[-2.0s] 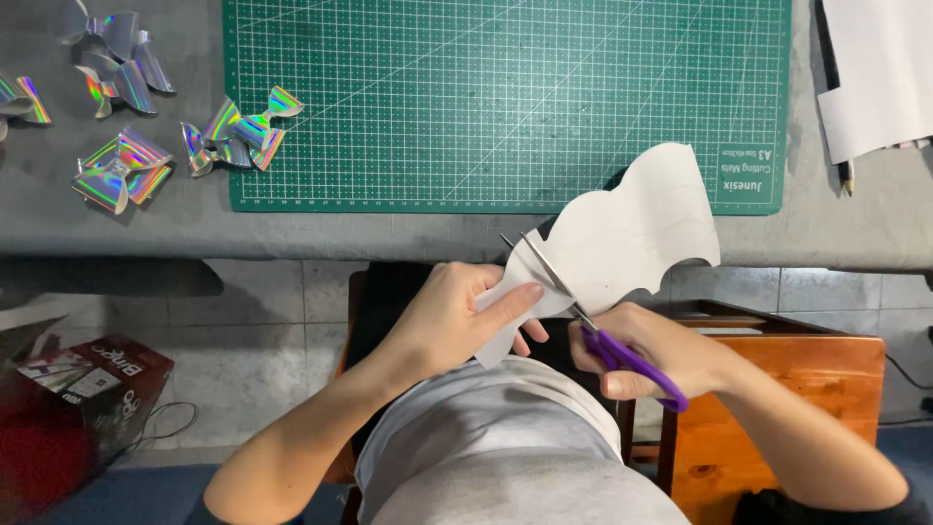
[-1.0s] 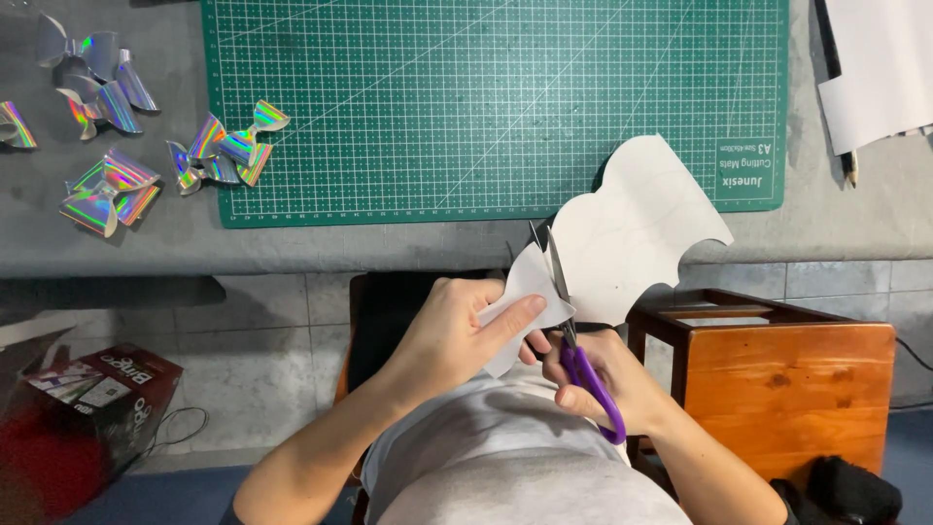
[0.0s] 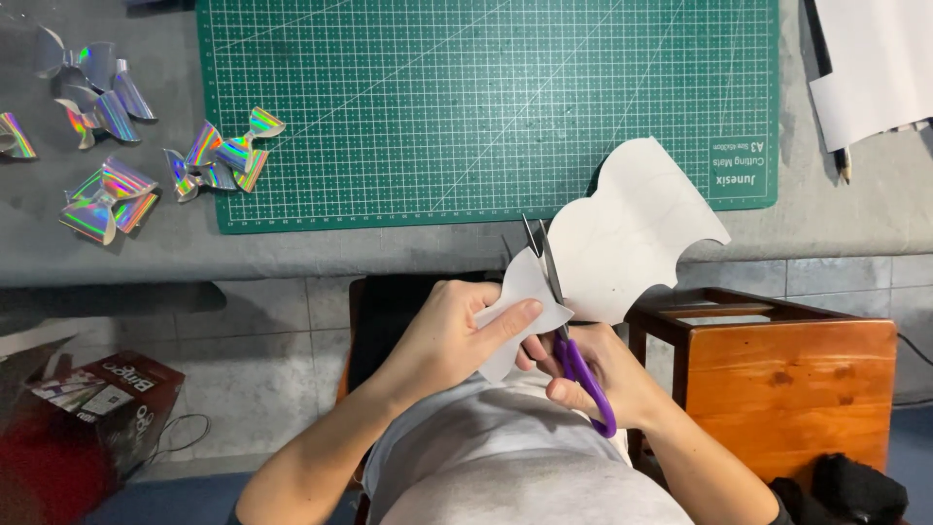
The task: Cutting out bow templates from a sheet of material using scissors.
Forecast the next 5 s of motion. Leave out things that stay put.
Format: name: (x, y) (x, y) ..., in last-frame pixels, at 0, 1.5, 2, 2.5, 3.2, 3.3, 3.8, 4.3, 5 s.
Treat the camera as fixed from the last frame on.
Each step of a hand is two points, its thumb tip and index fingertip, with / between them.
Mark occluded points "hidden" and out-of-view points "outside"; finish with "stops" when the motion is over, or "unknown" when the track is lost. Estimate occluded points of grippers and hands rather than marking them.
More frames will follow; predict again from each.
purple-handled scissors: (563, 334) (574, 354) (577, 356) (580, 356) (577, 358) (577, 358) (580, 356) (575, 352) (585, 330)
large white scalloped sheet: (631, 233) (626, 200) (625, 201) (632, 209) (632, 200) (632, 200) (620, 187) (622, 188) (629, 226)
small white bow template piece: (523, 306) (550, 326) (553, 329) (555, 336) (558, 331) (559, 331) (558, 334) (555, 328) (504, 309)
left hand: (536, 310)/(529, 334) (549, 295)/(546, 304) (550, 297)/(546, 306) (552, 301)/(541, 314) (554, 299)/(554, 309) (555, 300)/(554, 310) (551, 295)/(552, 308) (548, 300)/(540, 318) (519, 283)/(519, 292)
right hand: (557, 395)/(566, 379) (567, 385)/(528, 310) (572, 391)/(519, 323) (583, 402)/(537, 328) (569, 390)/(521, 357) (571, 387)/(519, 360) (566, 385)/(533, 369) (556, 382)/(537, 374) (623, 403)/(615, 376)

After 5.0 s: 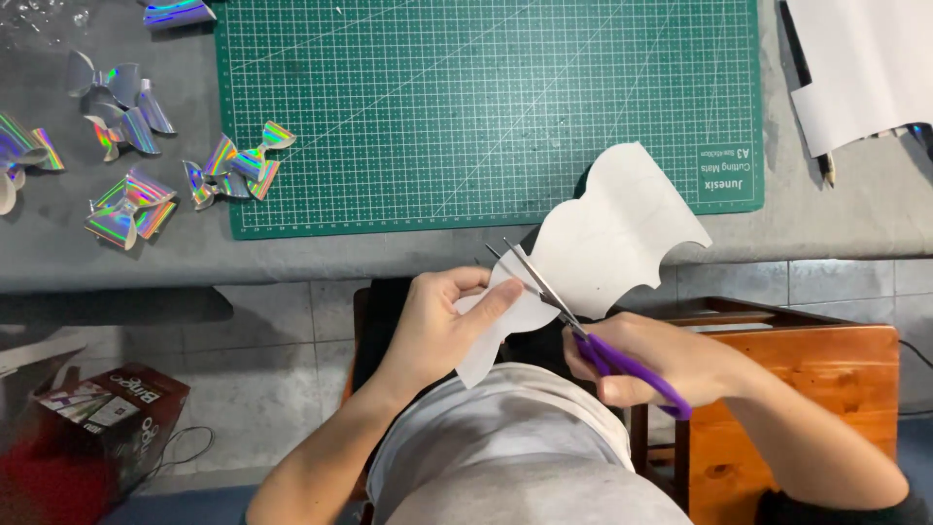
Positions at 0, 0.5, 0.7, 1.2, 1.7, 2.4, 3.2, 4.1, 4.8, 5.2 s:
purple-handled scissors: (580, 332) (591, 304) (591, 304) (597, 301) (593, 298) (594, 295) (573, 261) (584, 216) (577, 213) (570, 198)
large white scalloped sheet: (618, 233) (610, 222) (610, 221) (612, 216) (620, 214) (621, 215) (621, 198) (708, 95) (692, 85) (669, 131)
small white bow template piece: (503, 314) (491, 308) (489, 309) (487, 310) (492, 312) (493, 311) (519, 253) (554, 179) (550, 175) (540, 166)
left hand: (517, 289)/(517, 299) (509, 287)/(507, 285) (508, 288)/(504, 283) (511, 290)/(509, 281) (515, 291)/(513, 285) (516, 290)/(513, 282) (521, 200)/(521, 209) (577, 121)/(567, 132) (567, 114)/(565, 126) (557, 104)/(551, 114)
right hand: (615, 397)/(611, 379) (629, 362)/(638, 344) (628, 368)/(646, 337) (628, 373)/(663, 334) (630, 370)/(651, 325) (622, 373)/(660, 330) (574, 327)/(586, 314) (557, 268)/(545, 246) (542, 252)/(546, 247) (528, 229)/(546, 243)

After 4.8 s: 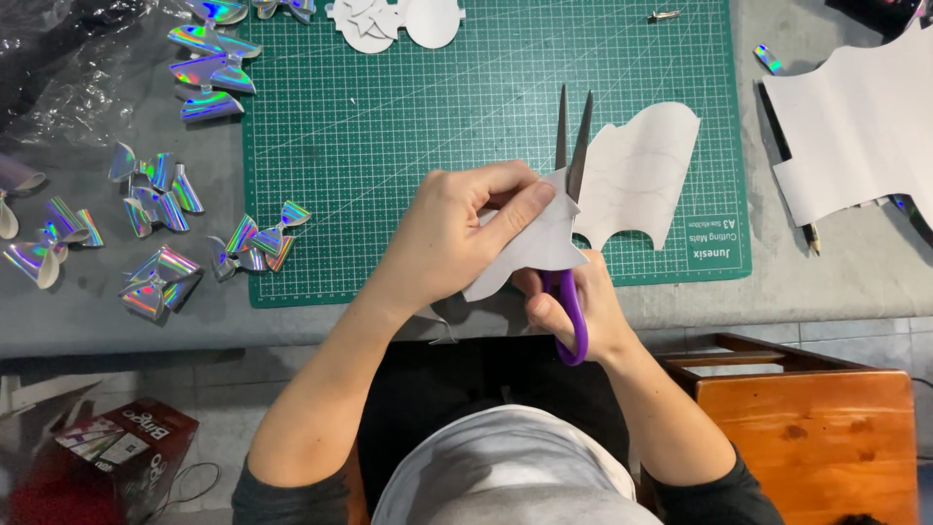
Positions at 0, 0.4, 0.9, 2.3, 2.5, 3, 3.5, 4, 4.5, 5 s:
purple-handled scissors: (564, 271) (559, 258) (622, 174) (549, 327) (552, 330) (557, 335) (563, 341) (557, 338) (565, 343) (567, 350)
large white scalloped sheet: (634, 178) (617, 215) stops
small white bow template piece: (536, 241) (528, 233) (519, 245) (548, 192) (551, 194) (560, 199) (562, 201) (563, 216) (563, 225) (562, 234)
left hand: (548, 192)/(548, 200) (539, 184)/(537, 190) (544, 270)/(537, 210) (522, 259)/(530, 263) (522, 266)/(528, 270) (529, 273)/(529, 279) (527, 281)/(536, 280) (541, 283)/(538, 292) (540, 285)/(544, 288) (530, 288)/(534, 279)
right hand: (533, 306)/(540, 302) (522, 286)/(541, 297) (556, 216)/(568, 212) (524, 401)/(519, 359) (528, 404)/(519, 359) (534, 406)/(530, 367) (535, 411)/(549, 381) (527, 408)/(534, 363) (535, 409)/(557, 374) (529, 412)/(563, 382)

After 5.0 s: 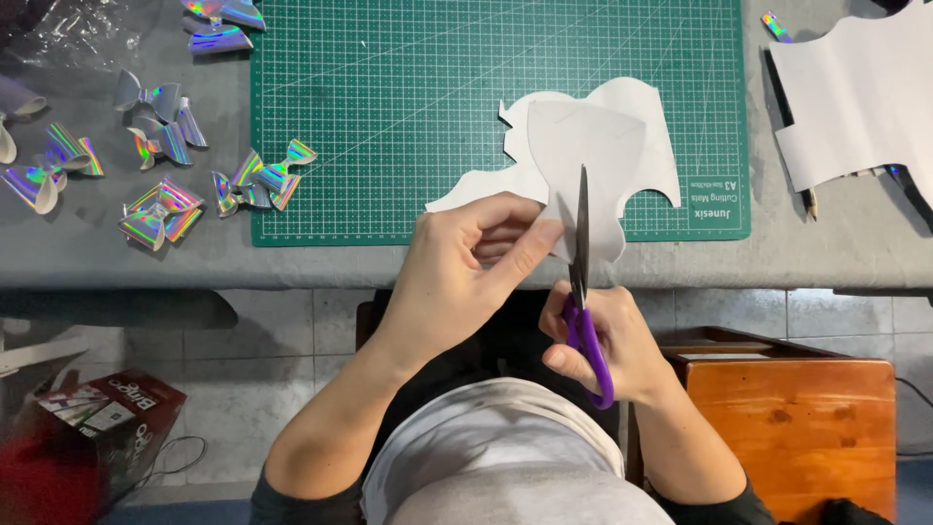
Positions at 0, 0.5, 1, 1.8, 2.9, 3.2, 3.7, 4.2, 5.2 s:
small white bow template piece: (586, 178) (585, 189) (587, 194) (593, 209) (584, 220) (578, 225) (572, 228) (562, 233) (569, 239)
left hand: (552, 232)/(554, 226) (555, 239)/(557, 238) (552, 240)/(551, 245) (557, 254)/(558, 252) (551, 238)/(551, 234) (556, 244)/(556, 240) (552, 244)/(552, 242) (548, 222)/(548, 219) (556, 234)/(552, 236)
right hand: (543, 361)/(573, 337) (556, 358)/(570, 327) (563, 364)/(589, 337) (571, 367)/(604, 342) (540, 360)/(569, 334) (538, 361)/(555, 333) (535, 354)/(556, 331) (529, 359)/(556, 334) (536, 361)/(551, 325)

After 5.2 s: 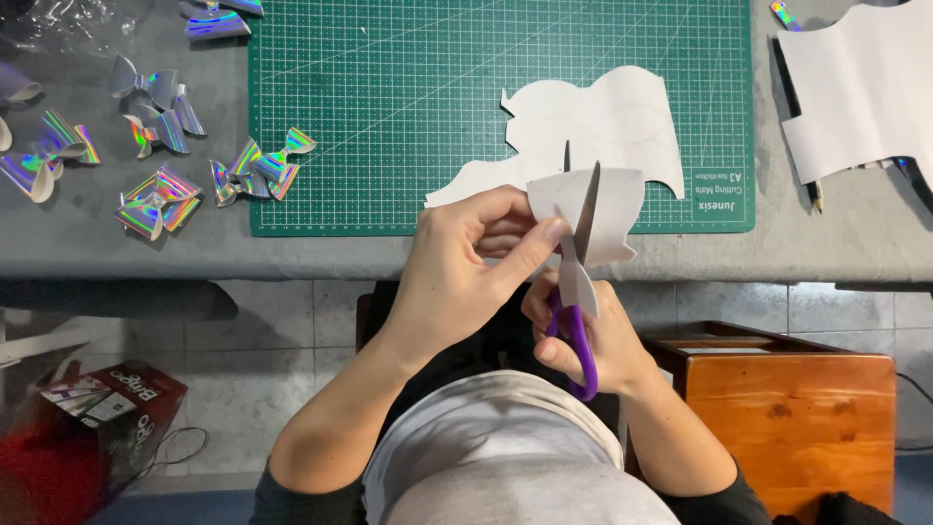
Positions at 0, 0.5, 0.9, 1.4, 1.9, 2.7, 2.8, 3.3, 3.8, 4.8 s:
purple-handled scissors: (570, 296) (570, 290) (569, 293) (575, 293) (581, 292) (583, 290) (584, 290) (586, 288) (582, 280) (575, 189)
small white bow template piece: (571, 233) (579, 238) (577, 239) (578, 246) (571, 247) (566, 249) (566, 249) (557, 255) (551, 256) (474, 215)
left hand: (559, 228)/(554, 230) (567, 239)/(552, 255) (563, 235)/(551, 249) (564, 239)/(556, 252) (557, 237)/(550, 244) (557, 229)/(547, 243) (556, 230)/(544, 244) (551, 234)/(533, 242) (548, 228)/(515, 251) (480, 228)/(480, 217)
right hand: (537, 356)/(551, 320) (549, 360)/(524, 302) (548, 357)/(524, 301) (558, 357)/(532, 303) (556, 354)/(559, 331) (570, 347)/(562, 320) (571, 347)/(571, 323) (570, 354)/(574, 330) (568, 344)/(571, 323) (513, 232)/(523, 230)

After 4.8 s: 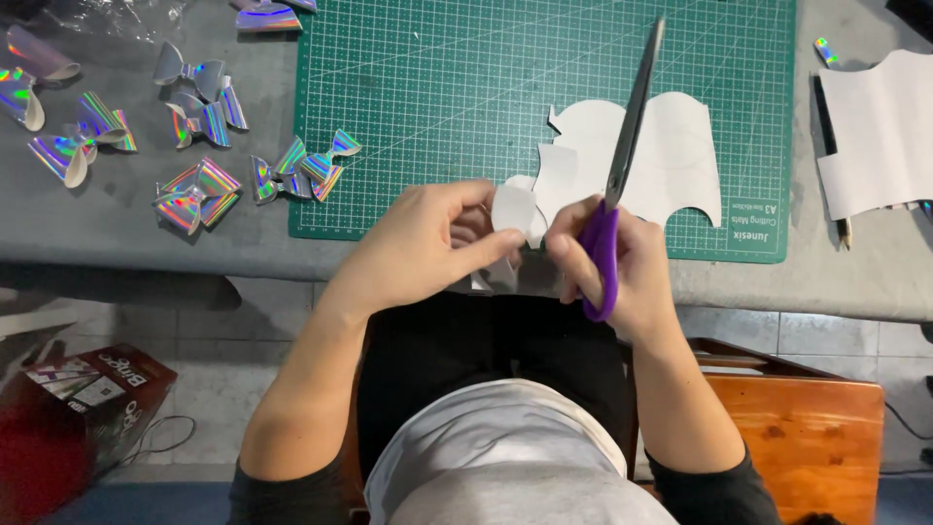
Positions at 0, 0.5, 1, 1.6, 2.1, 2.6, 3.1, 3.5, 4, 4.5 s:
purple-handled scissors: (609, 207) (657, 216) (617, 300) (597, 309) (599, 316) (600, 313) (601, 312) (593, 314) (590, 318) (590, 327)
small white bow template piece: (510, 226) (532, 238) (527, 224) (535, 231) (534, 237) (538, 245) (540, 244) (563, 256) (588, 276) (591, 286)
left hand: (517, 239)/(515, 228) (541, 253)/(551, 227) (562, 246)/(561, 233) (575, 252)/(567, 241) (572, 259)/(568, 248) (575, 268)/(568, 256) (577, 267)/(572, 258) (578, 249)/(564, 222) (577, 273)/(579, 270) (581, 283)/(580, 275)
right hand: (545, 245)/(552, 243) (585, 244)/(590, 253) (596, 363)/(589, 329) (571, 383)/(583, 336) (568, 382)/(590, 344) (569, 383)/(592, 342) (569, 381)/(593, 346) (564, 382)/(587, 346) (568, 390)/(575, 356) (559, 392)/(573, 363)

